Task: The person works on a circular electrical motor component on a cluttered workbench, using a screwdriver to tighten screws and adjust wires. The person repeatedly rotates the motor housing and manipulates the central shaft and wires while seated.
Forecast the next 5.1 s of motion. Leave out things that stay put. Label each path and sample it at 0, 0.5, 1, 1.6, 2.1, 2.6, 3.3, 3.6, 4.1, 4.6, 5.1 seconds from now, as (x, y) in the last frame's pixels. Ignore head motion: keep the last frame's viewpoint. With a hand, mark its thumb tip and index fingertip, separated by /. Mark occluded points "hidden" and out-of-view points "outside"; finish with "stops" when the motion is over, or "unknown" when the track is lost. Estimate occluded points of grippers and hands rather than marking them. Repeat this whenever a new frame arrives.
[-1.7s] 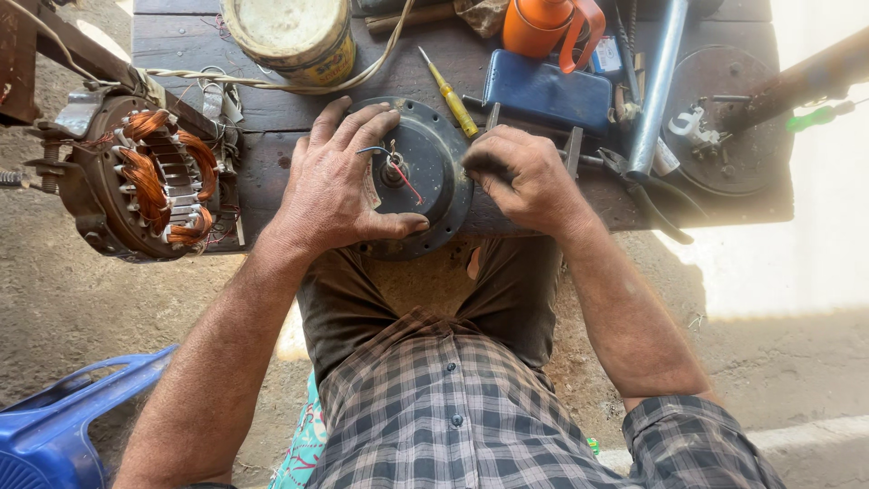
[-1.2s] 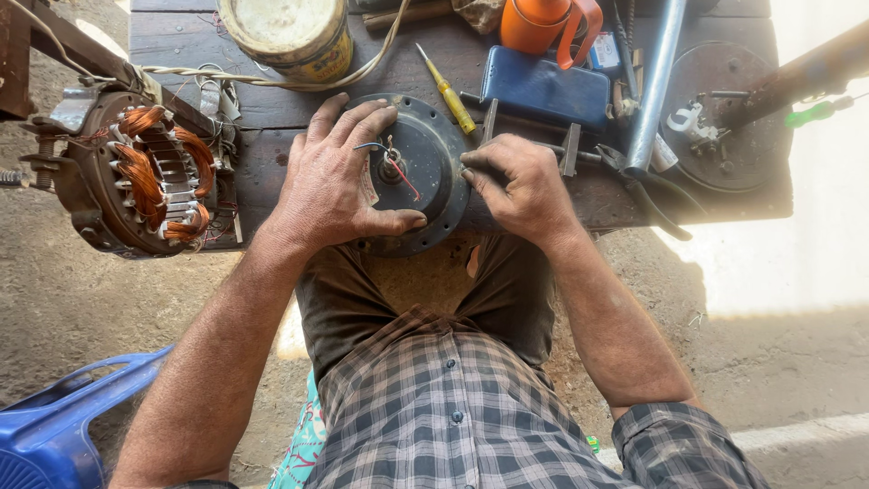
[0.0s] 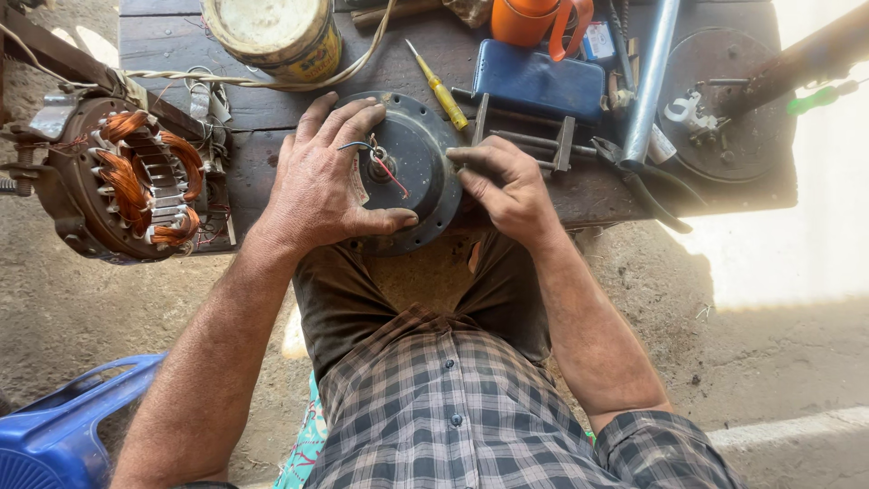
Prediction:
small metal screw: hidden hidden hidden hidden hidden hidden hidden (441, 156) (358, 85) stops
left hand: (410, 227)/(377, 108) (405, 232)/(374, 110) (408, 235)/(376, 117) (414, 232)/(374, 119) (407, 218)/(376, 106) (405, 218)/(383, 107) (403, 215)/(385, 104) (407, 218)/(388, 105) (413, 205)/(362, 107) (408, 218)/(346, 125) (405, 223)/(340, 142)
right hand: (452, 170)/(446, 156) (444, 170)/(455, 169) (447, 175)/(449, 154) (457, 162)/(456, 166) (453, 160)/(447, 140) (454, 162)/(446, 154) (457, 162)/(452, 154) (455, 168)/(454, 152) (519, 163)/(515, 160) (706, 139)/(708, 116) (702, 136)/(707, 130)

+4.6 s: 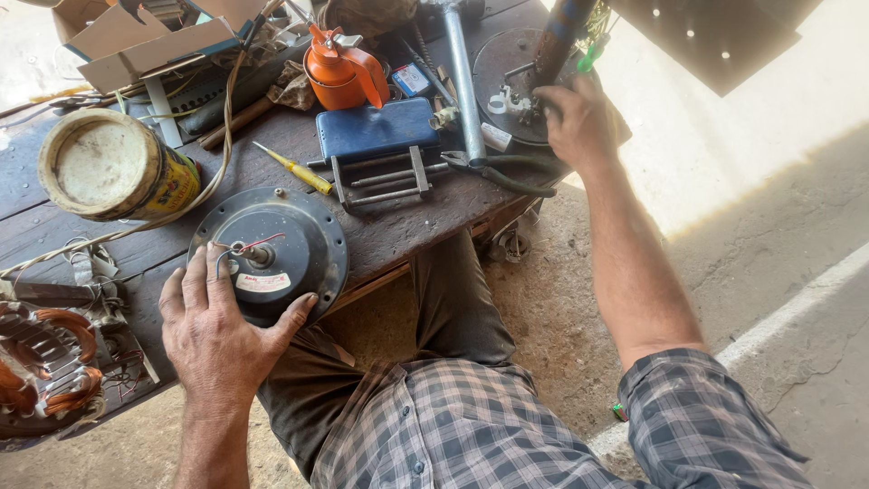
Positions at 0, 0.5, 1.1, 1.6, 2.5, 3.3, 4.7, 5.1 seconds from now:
round dark motor housing: (267, 258) (266, 257) (264, 260) (249, 263) (258, 265) (267, 250) (267, 255) (268, 259)
left hand: (310, 301)/(214, 250) (307, 308)/(211, 267) (306, 312)/(209, 271) (304, 324)/(214, 297) (331, 300)/(231, 244) (330, 296)/(244, 241) stops
right hand: (550, 112)/(541, 94) (546, 111)/(547, 105) (548, 111)/(545, 91) (483, 131)/(479, 128) (342, 265)/(329, 258) (336, 267)/(348, 247) (335, 268)/(339, 246) (340, 268)/(335, 250)

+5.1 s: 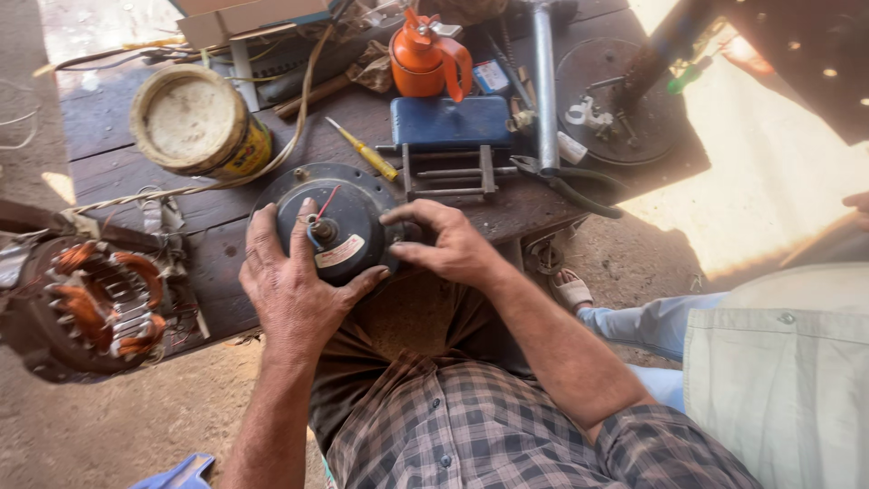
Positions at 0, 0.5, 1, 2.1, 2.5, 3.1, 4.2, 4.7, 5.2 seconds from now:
pale metal bracket: (588, 115) (588, 115) (588, 115) (588, 115) (588, 115) (613, 100) hidden hidden (634, 128)
left hand: (383, 276)/(309, 206) (387, 283)/(311, 209) (387, 285)/(310, 211) (388, 278)/(307, 211) (384, 272)/(305, 207) (385, 270)/(304, 209) (384, 272)/(304, 210) (382, 270)/(296, 210) (354, 286)/(287, 245)
right hand: (395, 252)/(393, 234) (393, 255)/(396, 244) (394, 260)/(394, 243) (397, 249)/(396, 239) (478, 213)/(477, 209) (622, 123)/(631, 116) (600, 124)/(614, 119) (608, 116)/(615, 110) (443, 220)/(441, 216)

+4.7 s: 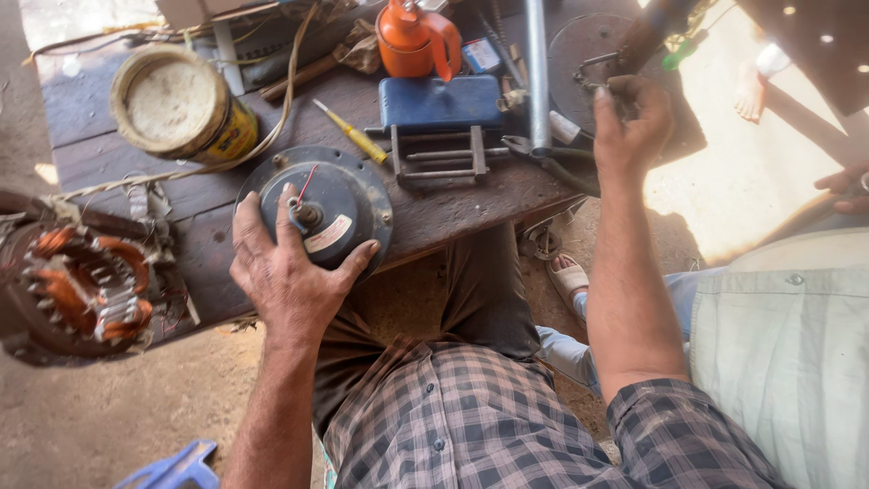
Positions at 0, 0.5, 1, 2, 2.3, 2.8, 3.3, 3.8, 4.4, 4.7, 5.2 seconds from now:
small metal screw: hidden (422, 205) (371, 248) (369, 244) (368, 243) (370, 242) (375, 239) (379, 235) hidden hidden hidden
left hand: (376, 251)/(287, 191) (348, 268)/(280, 227) (360, 250)/(285, 193) (359, 252)/(297, 200) (357, 253)/(296, 198) (354, 249)/(296, 198) (356, 247)/(297, 201) (359, 243)/(296, 205) (359, 241)/(295, 205) stops
right hand: (604, 91)/(612, 84) (436, 199)/(434, 194) (385, 245)/(378, 233) (386, 255)/(377, 237) (376, 254)/(372, 233) (373, 255)/(370, 236) (373, 253)/(393, 238) (375, 254)/(388, 229) (378, 245)/(396, 233) (384, 240)/(383, 230) (376, 230)/(389, 226)

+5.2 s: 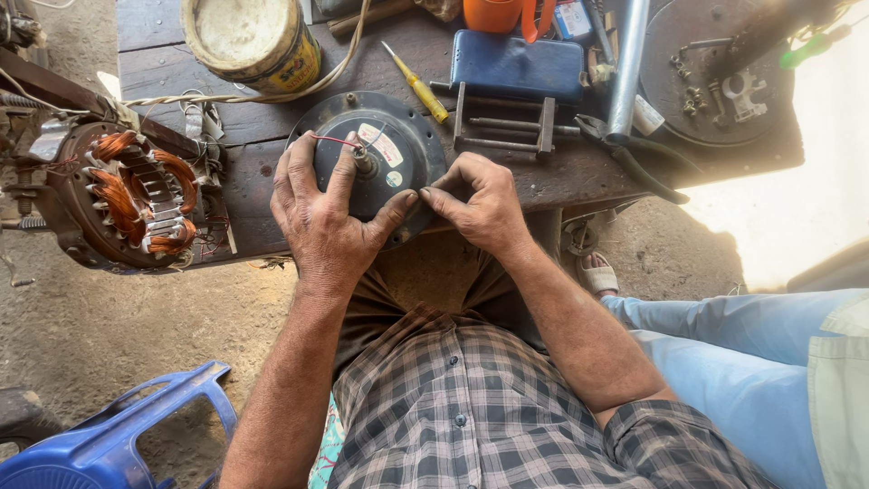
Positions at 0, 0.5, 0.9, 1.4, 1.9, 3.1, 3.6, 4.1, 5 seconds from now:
round dark motor housing: (368, 167) (364, 162) (368, 159) (377, 168) (378, 173) (372, 176) hidden hidden (374, 189)
left hand: (413, 197)/(351, 148) (412, 192)/(349, 146) (409, 184)/(351, 147) (415, 187)/(355, 141) (412, 174)/(341, 134) (400, 206)/(349, 155) unknown
right hand: (428, 194)/(441, 193) (426, 190)/(435, 187) (424, 237)/(427, 218) (438, 305)/(441, 289) (446, 318)/(444, 303) (437, 327)/(434, 299) (466, 229)/(466, 206) (458, 233)/(457, 214) (518, 166)/(515, 155)

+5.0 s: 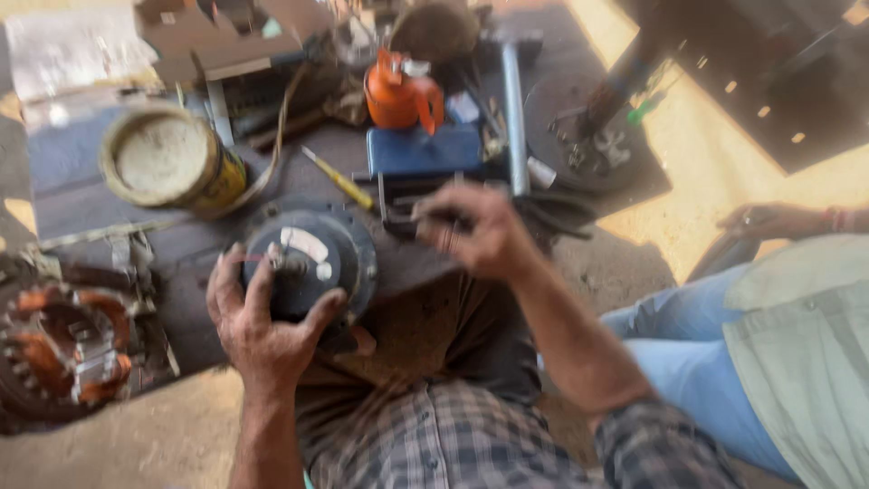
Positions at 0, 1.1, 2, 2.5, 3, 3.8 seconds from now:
orange oil can: (398, 94) (398, 94) (368, 116) (338, 115) stops
dirty brown rag: (437, 34) (485, 20) (524, 42) stops
left hand: (343, 303)/(280, 266) (337, 310)/(276, 265) (340, 310)/(273, 267) (332, 303)/(266, 263) (326, 303)/(260, 263) (303, 313)/(242, 272)
right hand: (424, 227)/(420, 218) outside (369, 161)/(392, 147) (380, 214)/(391, 186) (430, 340)/(435, 333) (731, 183)/outside

